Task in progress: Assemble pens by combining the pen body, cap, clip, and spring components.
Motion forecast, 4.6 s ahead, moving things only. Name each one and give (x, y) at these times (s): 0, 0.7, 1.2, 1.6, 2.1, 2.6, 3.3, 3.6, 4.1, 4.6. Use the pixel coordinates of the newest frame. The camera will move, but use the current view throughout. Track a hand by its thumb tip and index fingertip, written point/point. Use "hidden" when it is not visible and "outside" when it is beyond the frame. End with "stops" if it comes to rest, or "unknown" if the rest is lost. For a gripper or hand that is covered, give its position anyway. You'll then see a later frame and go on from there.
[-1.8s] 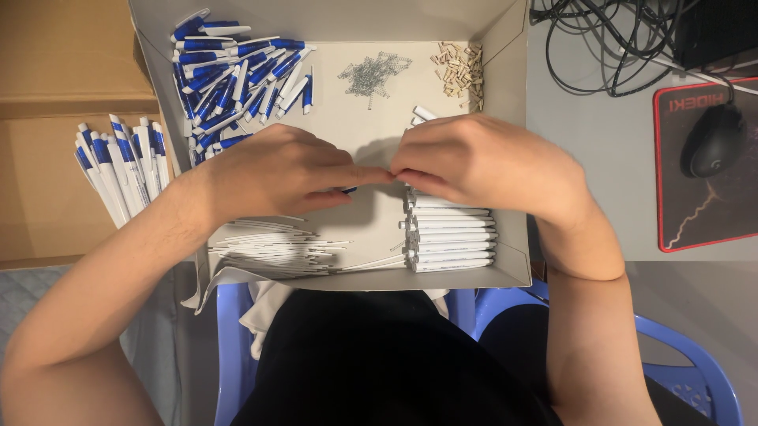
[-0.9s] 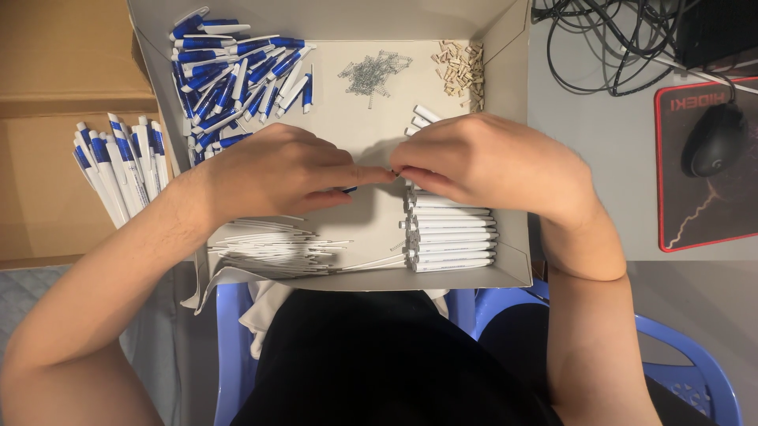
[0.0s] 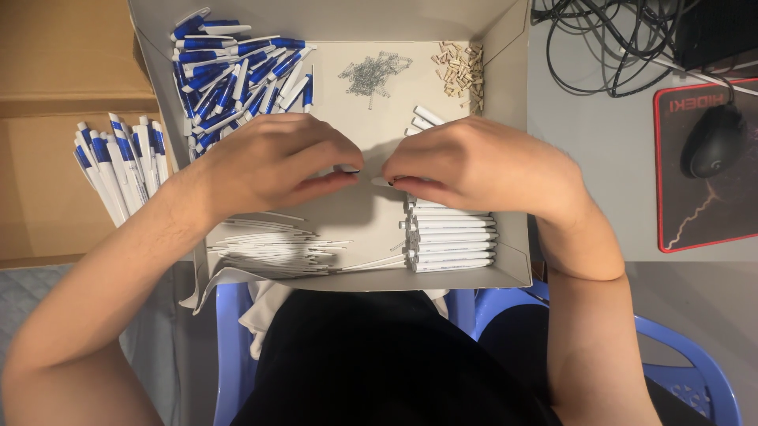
white pen barrel: (384, 182) (411, 177) (411, 173) (409, 173) (407, 172) (406, 155) (396, 149) (400, 147) (385, 161) (388, 166)
blue and white pen cap with clip: (347, 170) (329, 168) hidden hidden hidden (355, 159) (342, 154) (344, 141) (326, 165) (328, 169)
left hand: (352, 176)/(353, 162) (355, 173)/(373, 170) (357, 185)/(375, 182) (354, 179)/(367, 180) (355, 178)/(365, 179) (350, 166)/(357, 150) (354, 174)/(368, 145) (351, 156)/(354, 136) (336, 175)/(349, 161) (337, 178)/(351, 164)
right hand: (399, 179)/(398, 182) (380, 195)/(378, 189) (377, 184)/(375, 192) (376, 193)/(370, 185) (375, 188)/(372, 184) (381, 168)/(371, 161) (380, 161)/(381, 137) (391, 171)/(388, 131) (435, 164)/(420, 156) (436, 166)/(420, 161)

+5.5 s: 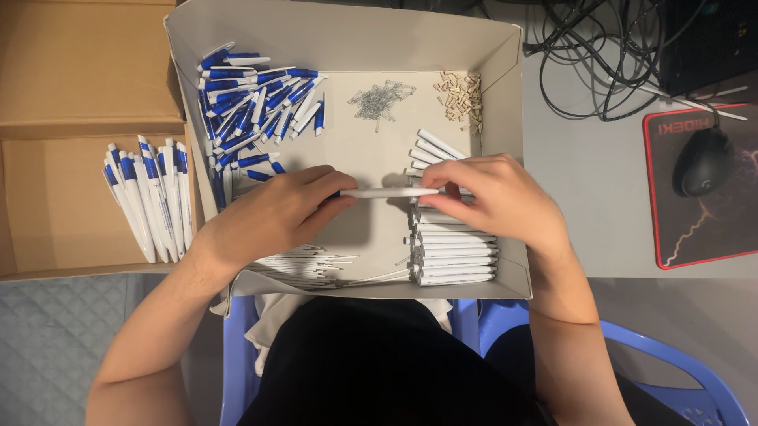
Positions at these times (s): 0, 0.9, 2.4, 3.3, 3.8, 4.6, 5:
white pen barrel: (388, 193) (391, 196) (389, 206) (388, 206) (391, 211) (382, 207) (393, 207)
left hand: (346, 199)/(356, 195) (351, 213)/(361, 196) (352, 218)/(366, 202) stops
right hand: (430, 194)/(422, 185) (431, 194)/(425, 191) (422, 206)/(444, 217) (423, 208)/(443, 219) (415, 226)/(438, 215) (424, 211)/(439, 220) (421, 214)/(430, 216)

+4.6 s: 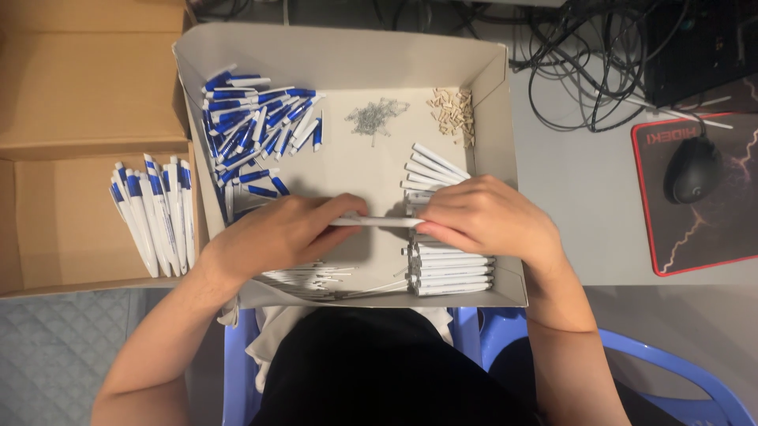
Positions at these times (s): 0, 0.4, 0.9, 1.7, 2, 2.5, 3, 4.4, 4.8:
white pen barrel: (379, 221) (389, 221) (386, 224) (393, 226) (399, 228) (395, 231) (390, 231) (362, 211) (146, 151)
blue and white pen cap with clip: hidden hidden hidden hidden hidden hidden hidden (282, 196) (4, 109)
left hand: (349, 232)/(362, 221) (351, 228)/(364, 220) (354, 231)/(363, 223) (357, 232)/(367, 224) (356, 230)/(367, 227) (360, 236)/(369, 231) (360, 238)/(368, 226) (320, 216)/(310, 197) (64, 133)/(16, 80)
right hand: (419, 224)/(434, 233) (416, 227)/(425, 229) (420, 227)/(428, 232) (414, 235)/(431, 235) (416, 234)/(423, 235) (418, 233)/(436, 239) (419, 234)/(448, 235) (411, 243)/(420, 232) (415, 225)/(411, 223)

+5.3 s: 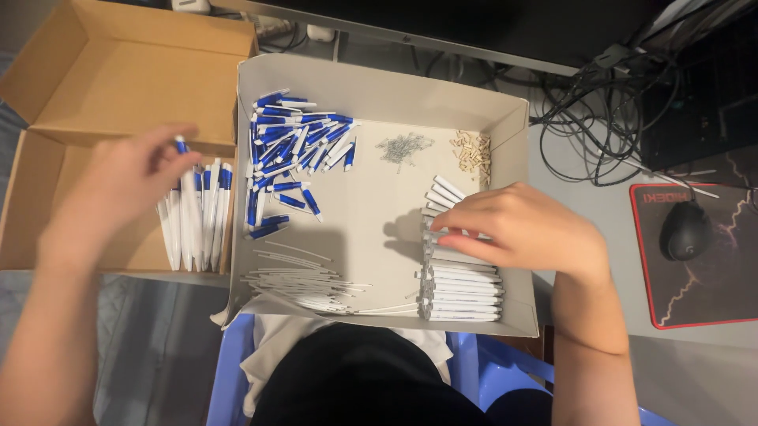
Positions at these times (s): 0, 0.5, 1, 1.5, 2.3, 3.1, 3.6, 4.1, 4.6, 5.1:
thin white ink refill: hidden hidden hidden hidden (348, 242) (408, 273) (411, 282) (413, 283) (410, 266) (403, 226)
left hand: (198, 159)/(197, 133) (224, 177)/(207, 167) (302, 216)/(292, 229) (290, 252)/(294, 253) (327, 239)/(331, 241) (402, 298)/(388, 289) (388, 280)/(385, 278) (385, 276)/(384, 282) (391, 287)/(388, 262) (404, 238)/(405, 241)
right hand: (443, 242)/(438, 233) (454, 235)/(456, 228) (414, 263)/(440, 261) (417, 297)/(413, 300) (405, 302)/(403, 282) (425, 285)/(423, 270) (449, 225)/(442, 212) (441, 226)/(437, 211) (439, 229)/(441, 217) (434, 199)/(435, 204)

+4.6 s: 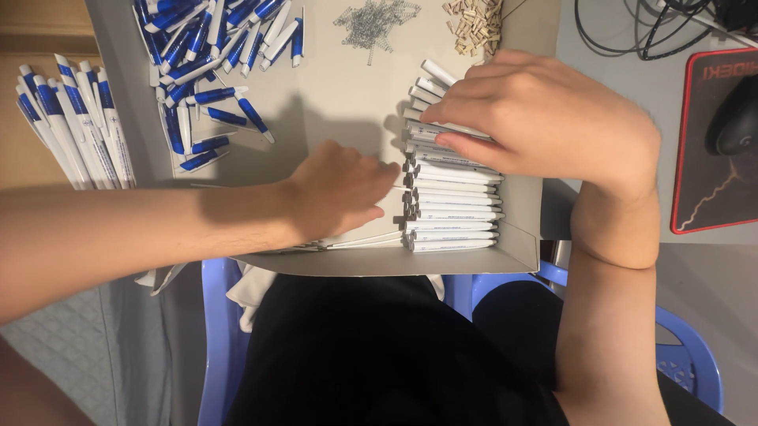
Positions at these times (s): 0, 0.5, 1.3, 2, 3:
thin white ink refill: (400, 186) (389, 138) (378, 92) (400, 110) (394, 119)
small metal spring: hidden hidden hidden (452, 89) (414, 118)
left hand: (379, 212)/(373, 183) (391, 155)/(393, 157) (403, 136)/(394, 130) (393, 126)/(404, 143) (406, 134)/(399, 102)
right hand: (439, 141)/(439, 124) (431, 98)/(433, 106) (424, 112)/(431, 119) (450, 73)/(454, 87) (414, 113)/(428, 119)

